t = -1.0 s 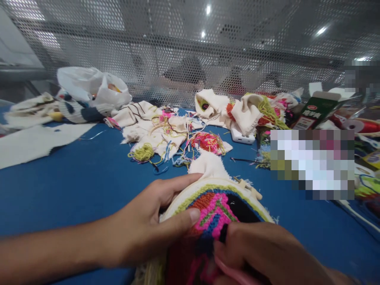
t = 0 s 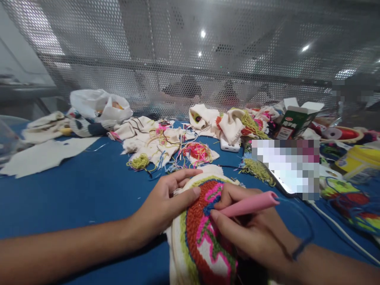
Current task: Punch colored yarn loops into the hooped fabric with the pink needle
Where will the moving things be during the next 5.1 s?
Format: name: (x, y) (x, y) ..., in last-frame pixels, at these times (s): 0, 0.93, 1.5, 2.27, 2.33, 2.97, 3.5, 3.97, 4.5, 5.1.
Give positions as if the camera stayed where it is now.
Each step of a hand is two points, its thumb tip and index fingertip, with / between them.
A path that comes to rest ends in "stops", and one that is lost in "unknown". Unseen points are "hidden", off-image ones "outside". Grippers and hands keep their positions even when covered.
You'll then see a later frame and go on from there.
pink punch needle: (246, 206) (263, 244) (254, 249) (252, 245) (253, 244) (261, 233) (272, 219) (277, 219) (272, 235) (273, 221)
left hand: (206, 185)/(204, 173) (206, 220)/(204, 178) (204, 207)/(210, 184) (198, 200)/(202, 175) (198, 198)/(203, 174) (194, 188)/(199, 168) stops
right hand: (213, 210)/(229, 224) (219, 231)/(223, 236) (209, 229)/(227, 244) (209, 224)/(218, 234) (209, 224)/(215, 233) (206, 213)/(217, 227) (220, 207)/(235, 218) (226, 210)/(244, 221) (212, 215)/(222, 234) unknown

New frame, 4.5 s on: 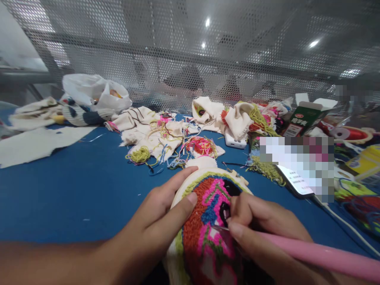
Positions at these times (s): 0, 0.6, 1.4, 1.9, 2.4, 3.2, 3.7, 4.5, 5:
embroidery hoop with colorful stitched fabric: (215, 230) (218, 235) (221, 235) (213, 235) (220, 235) (220, 234) (216, 234) (220, 235) (221, 234)
pink punch needle: (309, 252) (308, 234) (307, 215) (297, 257) (311, 226) (318, 231) (310, 259) (304, 226) (317, 228)

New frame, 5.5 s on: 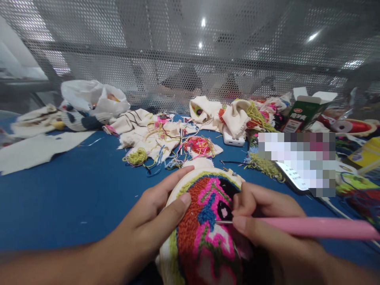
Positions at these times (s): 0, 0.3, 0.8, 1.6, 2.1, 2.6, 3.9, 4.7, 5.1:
pink punch needle: (309, 218) (307, 215) (280, 238) (308, 211) (305, 208) (279, 256) (289, 217) (288, 228) (288, 228)

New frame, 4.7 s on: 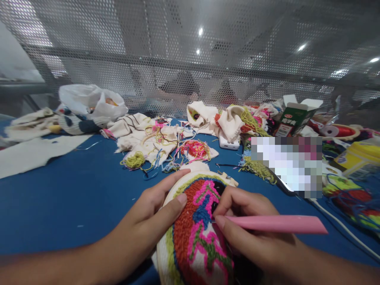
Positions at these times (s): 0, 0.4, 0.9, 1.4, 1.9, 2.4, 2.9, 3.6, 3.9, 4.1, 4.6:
pink punch needle: (273, 224) (273, 224) (273, 224) (272, 223) (273, 223) (272, 223) (273, 223) (272, 222) (272, 222) (269, 221) (271, 211)
right hand: (213, 219)/(222, 226) (214, 218)/(223, 227) (214, 219)/(223, 228) (213, 216)/(223, 227) (214, 217)/(223, 229) (214, 217)/(222, 228) (214, 217)/(223, 228) (213, 217)/(221, 226) (215, 217)/(221, 225) (217, 220)/(221, 227) (216, 213)/(232, 227)

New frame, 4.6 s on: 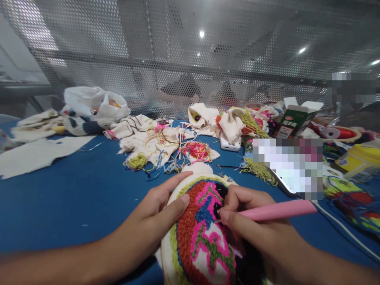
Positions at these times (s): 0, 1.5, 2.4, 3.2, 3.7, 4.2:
pink punch needle: (272, 211) (286, 207) (279, 203) (279, 203) (278, 194) (274, 137)
left hand: (196, 193)/(198, 172) (194, 195)/(200, 175) (195, 194)/(199, 174) (194, 195)/(198, 173) (195, 189)/(202, 172) (165, 154)/(163, 150)
right hand: (218, 214)/(233, 227) (229, 205)/(250, 229) (230, 203)/(250, 224) (233, 208)/(253, 226) (232, 190)/(252, 209) (239, 133)/(246, 141)

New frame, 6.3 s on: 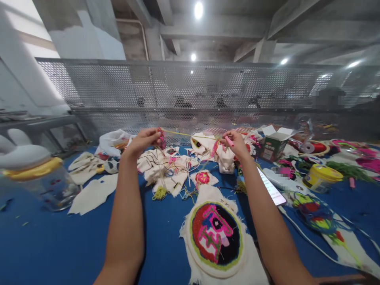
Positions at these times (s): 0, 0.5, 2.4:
pink punch needle: (226, 141) (237, 143) hidden
red and pink yarn tangle: (160, 140) (132, 152) (146, 183)
left hand: (164, 134)/(162, 138) (135, 138)/(135, 144) (154, 154)/(150, 151)
right hand: (220, 139)/(224, 137) (227, 144)/(229, 146) (196, 169)/(199, 166)

